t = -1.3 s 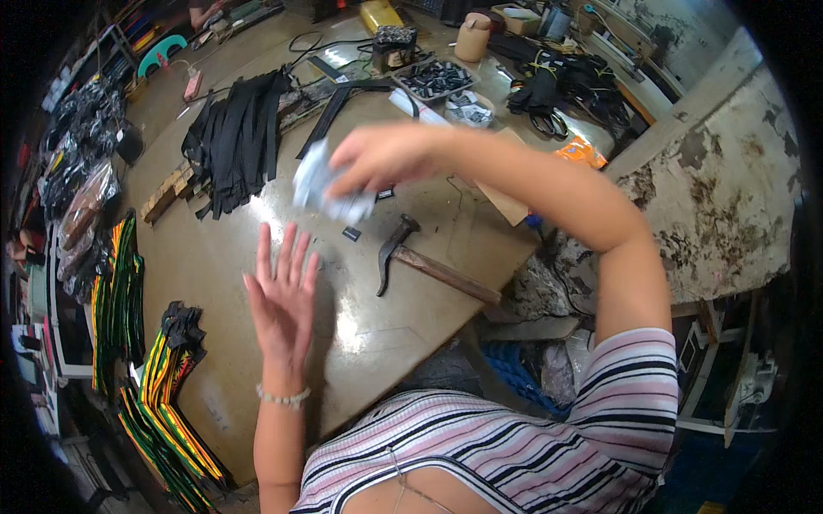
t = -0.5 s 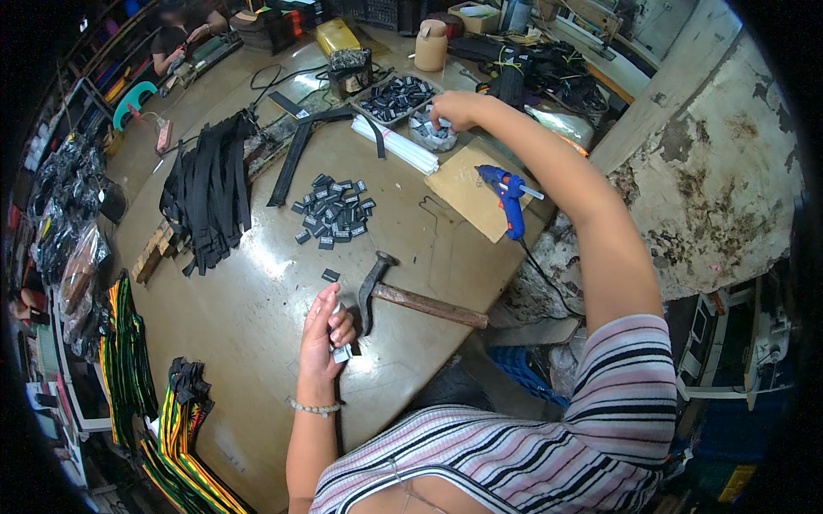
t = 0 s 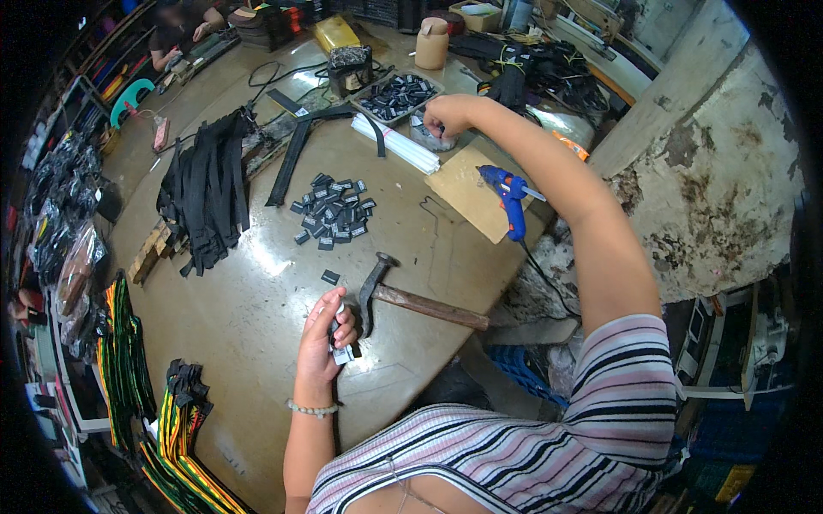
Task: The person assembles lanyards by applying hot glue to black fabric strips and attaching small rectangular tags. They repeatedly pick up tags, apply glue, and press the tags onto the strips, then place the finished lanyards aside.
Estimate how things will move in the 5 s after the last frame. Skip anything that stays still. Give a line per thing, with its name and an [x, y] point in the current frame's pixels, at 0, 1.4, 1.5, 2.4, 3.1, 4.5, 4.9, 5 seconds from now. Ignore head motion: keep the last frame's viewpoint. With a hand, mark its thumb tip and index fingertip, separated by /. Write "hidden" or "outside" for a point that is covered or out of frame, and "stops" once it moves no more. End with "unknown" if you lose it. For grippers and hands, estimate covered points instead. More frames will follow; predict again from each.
bunch of white printed labels: [339, 335] [340, 333] [342, 332] [314, 318] [312, 322] [308, 324] [322, 330] [327, 326]
small stack of white labels: hidden hidden hidden hidden hidden [421, 110] [324, 266] [327, 276]
left hand: [332, 298]/[341, 290] [330, 297]/[343, 288] [330, 296]/[344, 287] [296, 290]/[302, 289] [289, 296]/[289, 276] [283, 296]/[291, 286] [301, 289]/[314, 277] [303, 286]/[317, 279]
right hand: [447, 136]/[438, 129] [440, 129]/[446, 119] [445, 121]/[448, 115] [313, 281]/[317, 281] [428, 115]/[422, 108] [417, 98]/[415, 100] [318, 256]/[314, 251] [319, 265]/[316, 259]

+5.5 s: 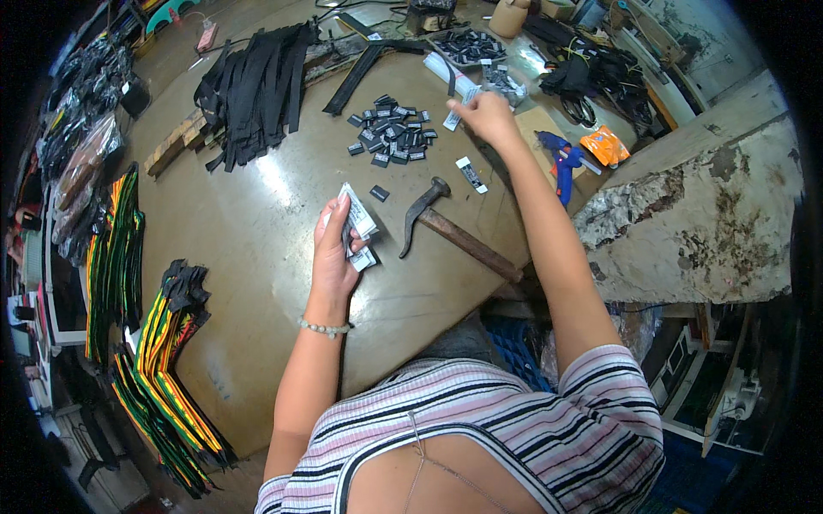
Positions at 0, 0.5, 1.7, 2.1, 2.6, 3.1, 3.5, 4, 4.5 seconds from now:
bunch of white printed labels: [356, 229] [349, 235] [345, 247] [346, 248] [349, 246] [336, 240] [348, 264] [321, 320] [316, 331]
black label with white ends: [472, 175] [472, 175] [472, 175] [472, 175] [472, 175] [472, 175] [456, 182] [321, 299] [314, 323]
single white printed label: [454, 118] [463, 88] hidden hidden hidden hidden hidden hidden hidden
left hand: [338, 197]/[346, 203] [326, 203]/[340, 206] [320, 215]/[339, 218] [327, 215]/[340, 220] [329, 213]/[341, 219] [313, 212]/[324, 215] [337, 236]/[337, 210] [281, 289]/[292, 268] [277, 298]/[286, 262]
right hand: [445, 107]/[466, 114] [467, 94]/[467, 87] [515, 78]/[513, 71] [516, 102]/[521, 103] [515, 90]/[517, 92] [479, 91]/[486, 104] [452, 188]/[454, 177] [321, 310]/[318, 296] [314, 325]/[313, 310]

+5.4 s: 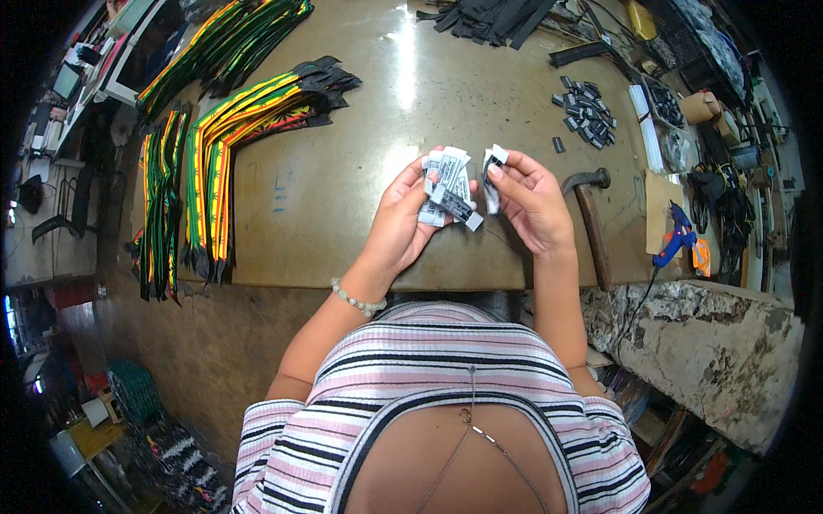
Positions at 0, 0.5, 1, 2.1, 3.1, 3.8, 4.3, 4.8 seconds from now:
bunch of white printed labels: [446, 186] [443, 184] [423, 168] [446, 184] [427, 168] [456, 213] [447, 241] [396, 43]
left hand: [434, 172]/[446, 153] [432, 171]/[437, 150] [408, 159]/[411, 137] [438, 172]/[441, 146] [420, 160]/[409, 131] [450, 204]/[430, 155] [472, 223]/[473, 187] [419, 38]/[416, 57]
right hand: [489, 173]/[485, 160] [460, 230]/[457, 206] [454, 252]/[453, 220] [462, 208]/[448, 190] [477, 182]/[483, 170] [457, 215]/[453, 186] [447, 247]/[440, 216] [584, 229]/[597, 218]

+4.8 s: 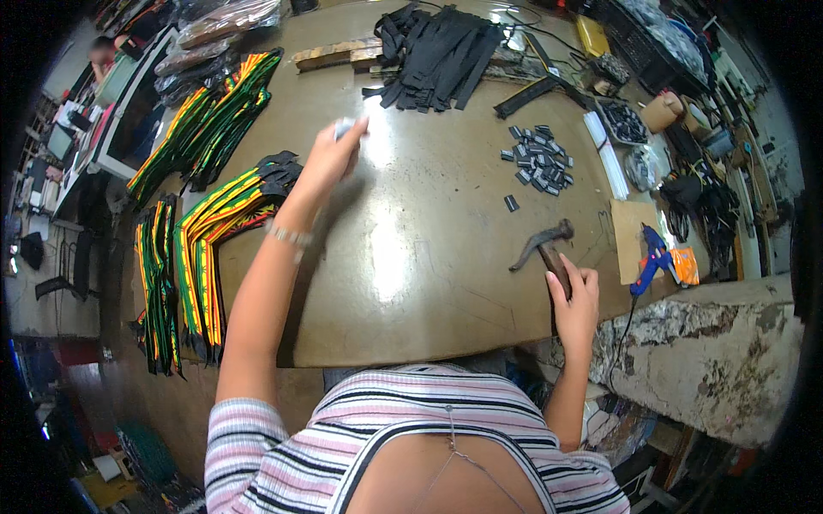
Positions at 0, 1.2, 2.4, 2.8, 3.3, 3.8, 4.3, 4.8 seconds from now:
bunch of white printed labels: [343, 130] [385, 347] [378, 343] [378, 347] [381, 349] [380, 349] [172, 249] [162, 241]
wooden-handled hammer: [556, 266] hidden [576, 272] stops
blue hot glue gun: [656, 257] [656, 257] [665, 244] [495, 259] [446, 257] [430, 255] [661, 243] hidden
black fabric strip: hidden [410, 239] [392, 255] [393, 248] [397, 255] [395, 253] [386, 252] [386, 252]
left hand: [364, 121]/[365, 139] [400, 346]/[392, 340] [394, 347]/[390, 317] [396, 350]/[392, 320] [399, 352]/[393, 320] [397, 352]/[391, 319] [191, 238]/[183, 245] [183, 230]/[167, 235]
right hand: [551, 277]/[565, 262] [394, 146]/[392, 147] [648, 240]/[673, 243] [488, 279]/[512, 225] [443, 276]/[457, 231] [455, 260]/[453, 231] [655, 252]/[662, 264] [592, 251]/[598, 224]

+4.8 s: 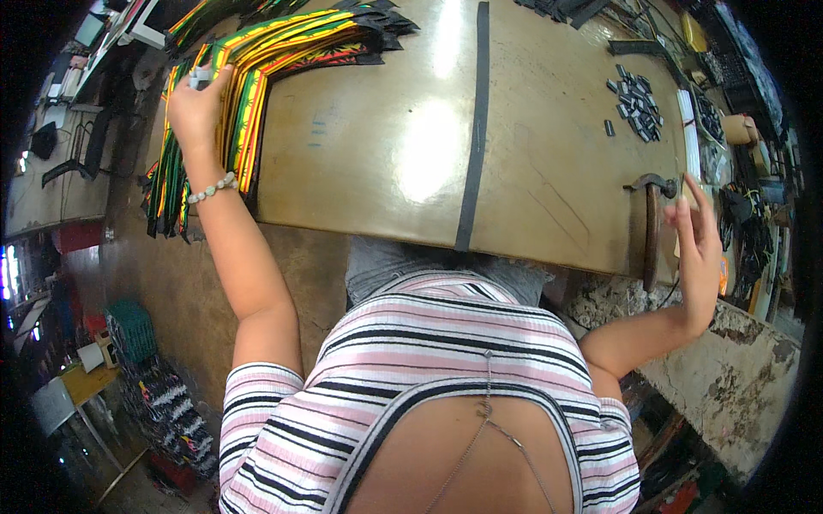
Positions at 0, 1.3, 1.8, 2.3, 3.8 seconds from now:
bunch of white printed labels: [201, 77] [435, 261] [438, 261] [460, 143] [460, 148]
blue hot glue gun: hidden [704, 230] [704, 230] [704, 230] [560, 127]
V-shaped green, yellow and red strap: [221, 51] [482, 137] stops
left hand: [231, 65]/[207, 74] [454, 260]/[456, 241] [456, 262]/[457, 241] [471, 142]/[466, 128] [470, 148]/[468, 132]
right hand: [680, 203]/[684, 184] [495, 142]/[496, 130] [491, 144]/[490, 128] [491, 154]/[485, 132] [561, 145]/[575, 127]

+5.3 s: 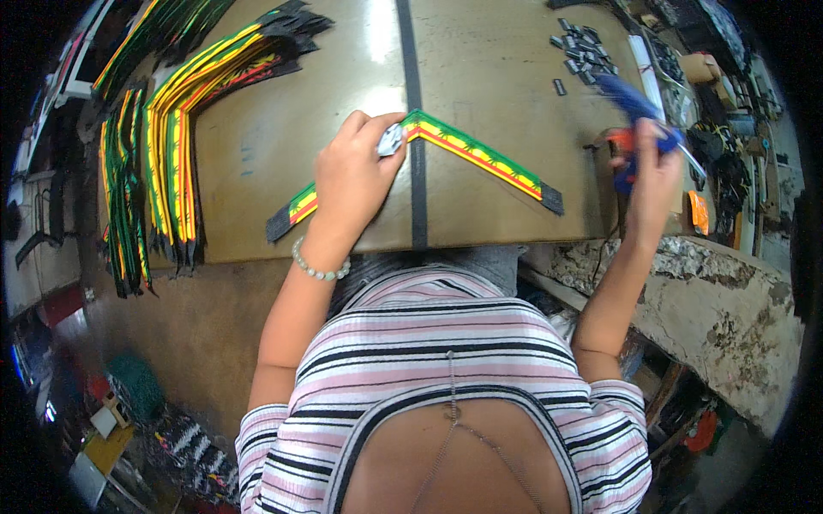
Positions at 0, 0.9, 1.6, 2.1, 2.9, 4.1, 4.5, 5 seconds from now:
bunch of white printed labels: [391, 139] [362, 179] [402, 212] [382, 136] [387, 138] [401, 142] [403, 146] [406, 150]
blue hot glue gun: [639, 118] [685, 203] stops
black fabric strip: [414, 105] [419, 112] [419, 112] [419, 112] [419, 112] [419, 131] [422, 104] [424, 103]
V-shaped green, yellow and red strap: [417, 125] [422, 131] [422, 131] [422, 131] [423, 130] [425, 132] stops
small black folded tag: [559, 86] [520, 113] [440, 209] [407, 128] [412, 133] hidden hidden hidden
left hand: [405, 135]/[399, 119] [402, 169]/[392, 151] [430, 223]/[412, 213] [405, 136]/[379, 145] [412, 141]/[384, 145] [414, 143]/[408, 125] [414, 145]/[411, 126] [421, 148]/[410, 132]
right hand: [640, 137]/[635, 138] [514, 121]/[516, 117] [442, 220]/[435, 197] [461, 151]/[466, 148] [458, 156]/[462, 151] [444, 194]/[428, 175] [428, 111]/[426, 109] [429, 115]/[427, 110]

